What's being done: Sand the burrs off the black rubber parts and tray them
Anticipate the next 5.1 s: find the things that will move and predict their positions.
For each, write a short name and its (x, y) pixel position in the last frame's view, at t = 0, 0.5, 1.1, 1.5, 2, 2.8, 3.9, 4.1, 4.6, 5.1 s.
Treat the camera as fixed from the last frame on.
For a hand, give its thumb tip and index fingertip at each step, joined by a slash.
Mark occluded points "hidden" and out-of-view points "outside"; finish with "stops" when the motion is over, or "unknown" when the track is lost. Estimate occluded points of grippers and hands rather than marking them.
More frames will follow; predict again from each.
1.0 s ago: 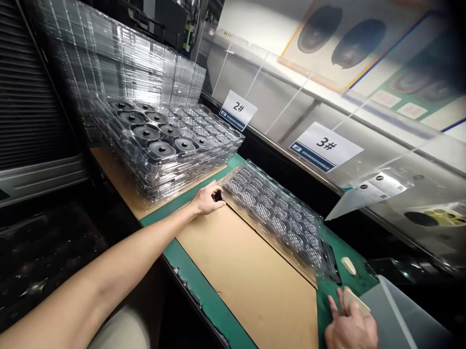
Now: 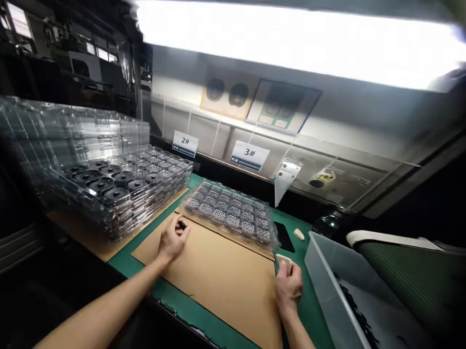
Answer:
black rubber disc: (181, 226) outside outside outside outside outside outside outside outside outside
cream sanding block: (284, 263) (274, 316) outside outside outside outside outside outside outside outside
left hand: (190, 226)/(184, 218) outside outside outside outside outside outside outside outside outside

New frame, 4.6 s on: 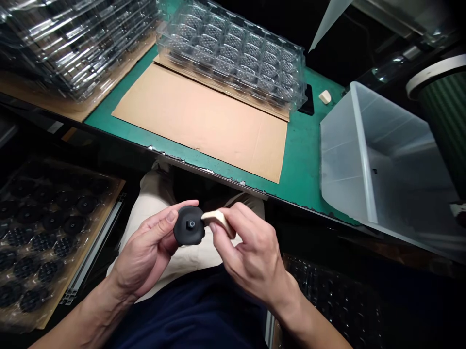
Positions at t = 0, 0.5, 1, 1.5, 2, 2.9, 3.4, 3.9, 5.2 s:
black rubber disc: (189, 226) (193, 234) (195, 233) (191, 225) (192, 219) (194, 241) (196, 217) (192, 251) (191, 248)
cream sanding block: (218, 222) (218, 220) (220, 229) (216, 239) (212, 236) (206, 231) (208, 232) (198, 239) (197, 234)
left hand: (179, 210)/(191, 201) (184, 214)/(198, 208) (186, 216)/(201, 207) (184, 215)/(195, 203) (183, 213)/(192, 196) (190, 222)/(202, 215) (196, 233)/(190, 197) (188, 224)/(203, 223) (181, 234)/(194, 215)
right hand: (219, 227)/(216, 238) (221, 227)/(219, 239) (221, 233)/(216, 238) (219, 234)/(215, 244) (214, 228)/(215, 242) (216, 232)/(209, 235) (209, 228)/(217, 245) (212, 237)/(200, 235) (210, 232)/(198, 227)

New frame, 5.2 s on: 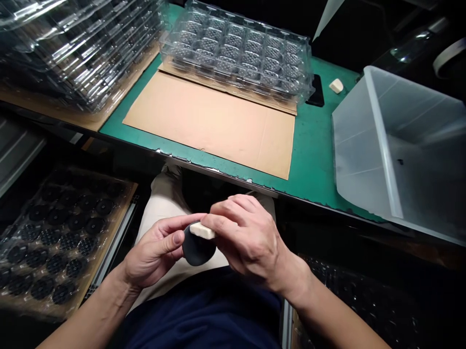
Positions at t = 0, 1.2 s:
black rubber disc: (198, 245) (221, 250)
cream sanding block: (202, 231) (243, 276)
left hand: (188, 231)/(200, 214) (228, 231)/(226, 228)
right hand: (215, 228)/(203, 224) (243, 248)/(235, 274)

